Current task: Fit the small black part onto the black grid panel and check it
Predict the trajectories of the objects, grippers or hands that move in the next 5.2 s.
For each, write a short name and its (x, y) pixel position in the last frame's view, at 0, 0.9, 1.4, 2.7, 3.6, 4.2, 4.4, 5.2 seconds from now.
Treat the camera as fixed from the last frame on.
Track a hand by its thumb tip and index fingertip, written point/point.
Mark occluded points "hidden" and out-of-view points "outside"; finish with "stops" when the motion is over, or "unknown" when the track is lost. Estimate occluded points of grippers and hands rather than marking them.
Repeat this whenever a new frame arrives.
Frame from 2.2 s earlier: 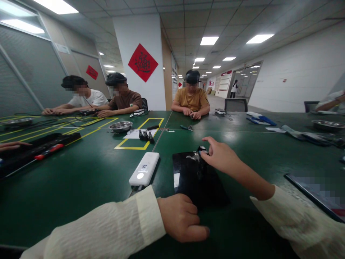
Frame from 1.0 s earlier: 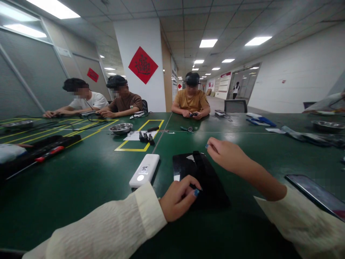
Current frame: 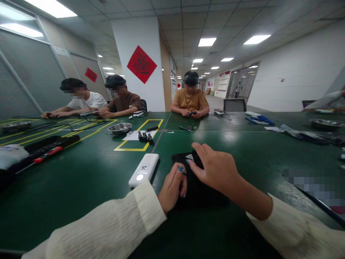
black grid panel: (198, 184) (198, 174) (207, 166) (210, 169) stops
small black stand piece: (197, 158) (208, 158) hidden hidden hidden hidden hidden hidden
small silver screw: (180, 168) (173, 161) (192, 160) (193, 167) (193, 166) hidden hidden hidden
left hand: (182, 168)/(186, 175) (172, 165)/(171, 162) (194, 160)/(191, 161) (194, 168)/(191, 170) (193, 170)/(191, 169) (189, 165)/(187, 170) (192, 184)/(195, 179) (192, 185)/(195, 182)
right hand: (191, 162)/(192, 148) (213, 152)/(207, 143) (220, 159)/(214, 152) (216, 162)/(210, 159) (213, 163)/(208, 164) (214, 163)/(209, 163) stops

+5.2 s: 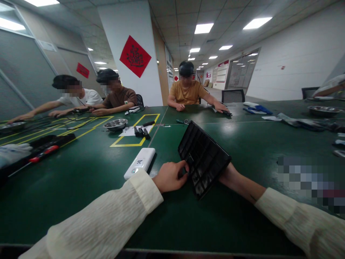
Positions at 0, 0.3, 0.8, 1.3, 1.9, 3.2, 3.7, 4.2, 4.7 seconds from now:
left hand: (187, 176)/(190, 174) (187, 176)/(189, 173) (181, 158)/(182, 159) (181, 154)/(182, 155) (186, 162)/(185, 155) (185, 162)/(189, 157) (186, 159)/(185, 152) (185, 158)/(178, 153) (186, 158)/(178, 155)

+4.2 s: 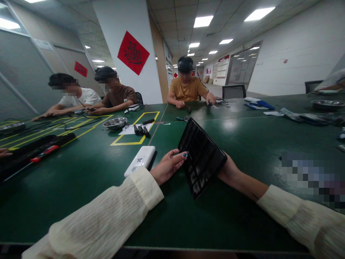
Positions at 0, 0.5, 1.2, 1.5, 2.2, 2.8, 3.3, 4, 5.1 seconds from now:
left hand: (185, 155)/(179, 151) (186, 156)/(178, 152) (187, 156)/(180, 154) (187, 156)/(181, 155) (186, 154)/(183, 154) (185, 159)/(187, 157) (187, 161)/(187, 163) (186, 158)/(186, 164) (186, 156)/(187, 166)

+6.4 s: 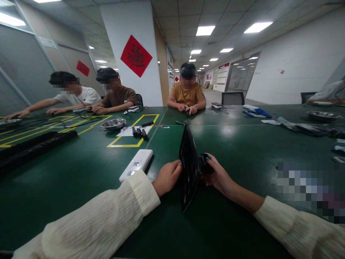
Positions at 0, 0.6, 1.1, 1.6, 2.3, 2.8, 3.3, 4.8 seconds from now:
left hand: (182, 164)/(185, 171) (183, 163)/(184, 170) (183, 164)/(183, 169) (184, 163)/(182, 175) (183, 160)/(181, 174) (181, 159)/(179, 174) (177, 161)/(178, 175) (183, 164)/(185, 170)

